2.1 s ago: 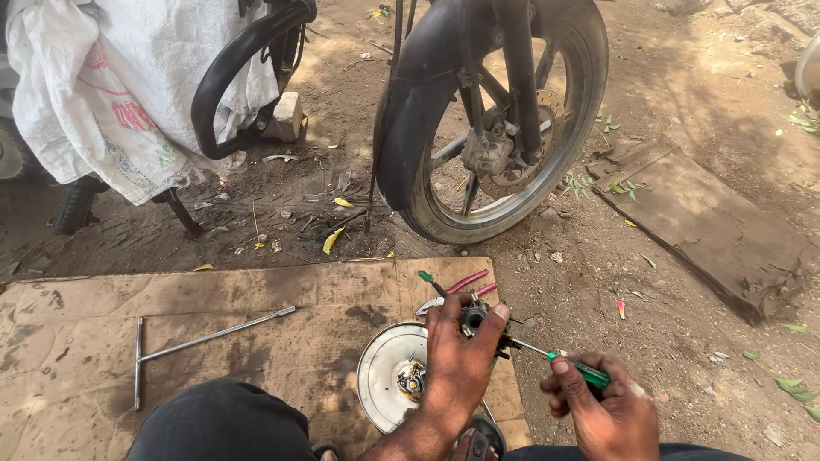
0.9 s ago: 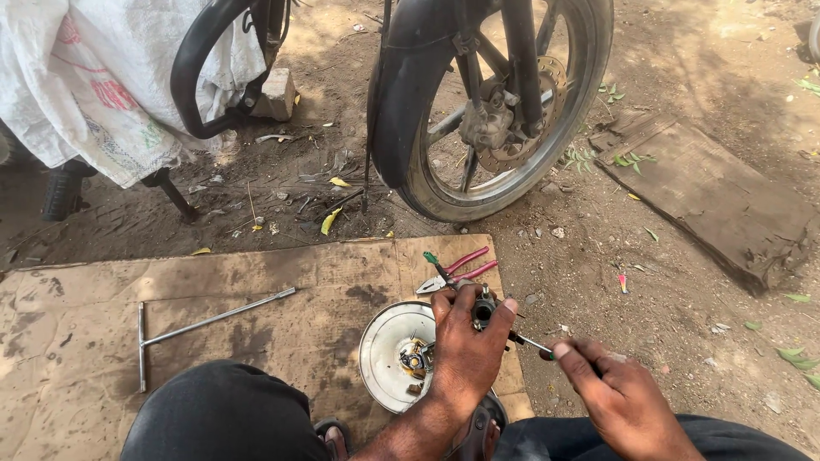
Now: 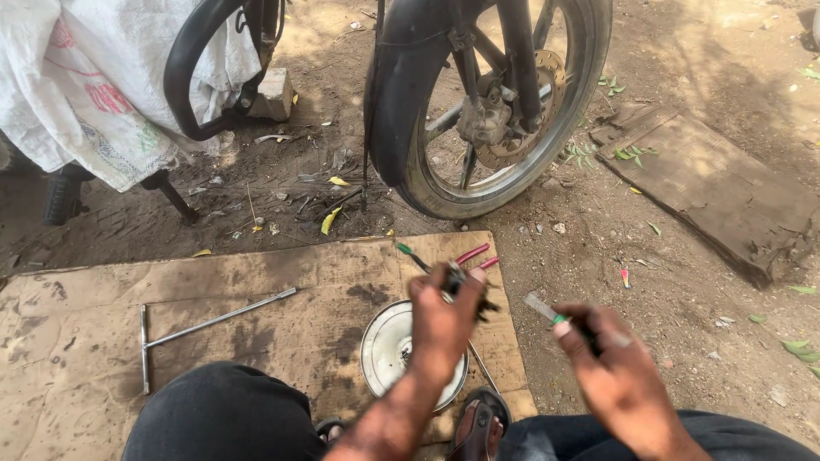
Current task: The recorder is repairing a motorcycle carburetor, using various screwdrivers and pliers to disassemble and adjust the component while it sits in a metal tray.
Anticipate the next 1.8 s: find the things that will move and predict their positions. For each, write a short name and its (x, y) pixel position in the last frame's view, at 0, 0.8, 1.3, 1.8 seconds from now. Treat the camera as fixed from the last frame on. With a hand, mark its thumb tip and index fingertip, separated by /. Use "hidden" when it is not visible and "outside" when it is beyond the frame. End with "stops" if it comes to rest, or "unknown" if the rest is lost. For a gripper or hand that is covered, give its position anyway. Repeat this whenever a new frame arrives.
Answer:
metal carburetor with green-tipped wire: (464, 289) (435, 273) (416, 263) (431, 265)
short green-handled screwdriver: (561, 323) (508, 333) (484, 338) (484, 338)

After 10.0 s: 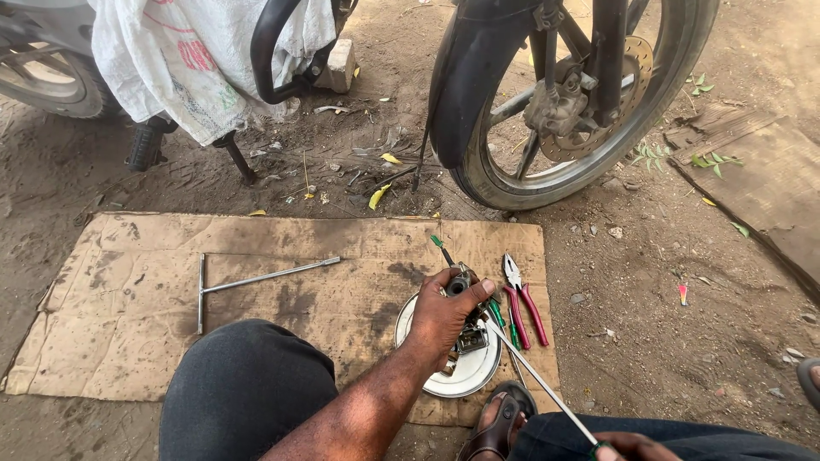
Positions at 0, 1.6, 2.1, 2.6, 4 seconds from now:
metal carburetor with green-tipped wire: (463, 292) (468, 309) (469, 309) (468, 308) (453, 332)
long green-handled screwdriver: (559, 402) hidden (572, 408) (569, 409) (560, 438)
left hand: (489, 286)/(464, 273) (489, 301)/(461, 289) (491, 300)/(461, 288) (490, 302)/(462, 289) (478, 327)/(450, 319)

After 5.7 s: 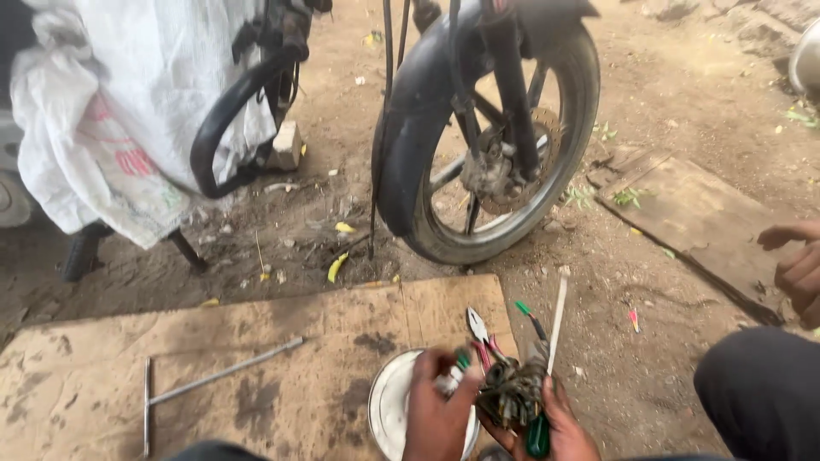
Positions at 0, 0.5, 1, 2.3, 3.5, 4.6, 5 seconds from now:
metal carburetor with green-tipped wire: (510, 391) (511, 381) (511, 373) (532, 389) (531, 386) (541, 386) (521, 393)
long green-handled screwdriver: (550, 365) (558, 344) (565, 326) (578, 360) (578, 359) (586, 369) (559, 363)

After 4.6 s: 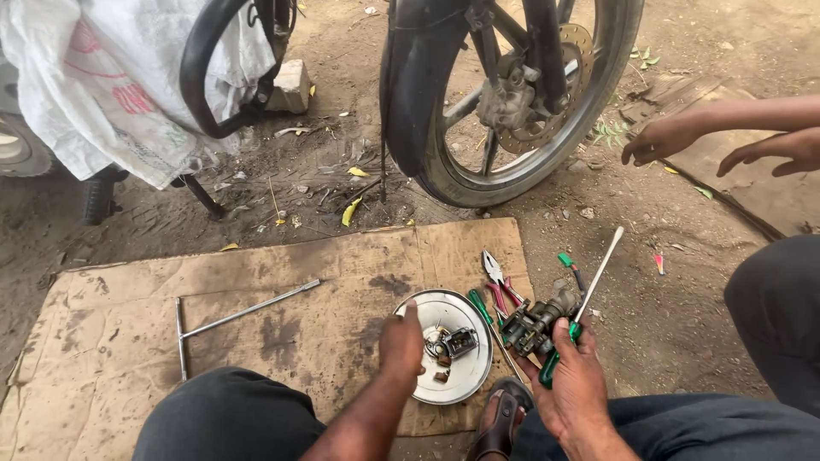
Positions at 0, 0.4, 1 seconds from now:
metal carburetor with green-tipped wire: (537, 325) (517, 331) (477, 308)
long green-handled screwdriver: (582, 310) (556, 304) (488, 257)
left hand: (416, 311)/(402, 325) (464, 305)/(471, 321) (431, 295)/(465, 307)
right hand: (564, 322)/(559, 315) (541, 323)/(537, 312) (486, 290)/(487, 277)

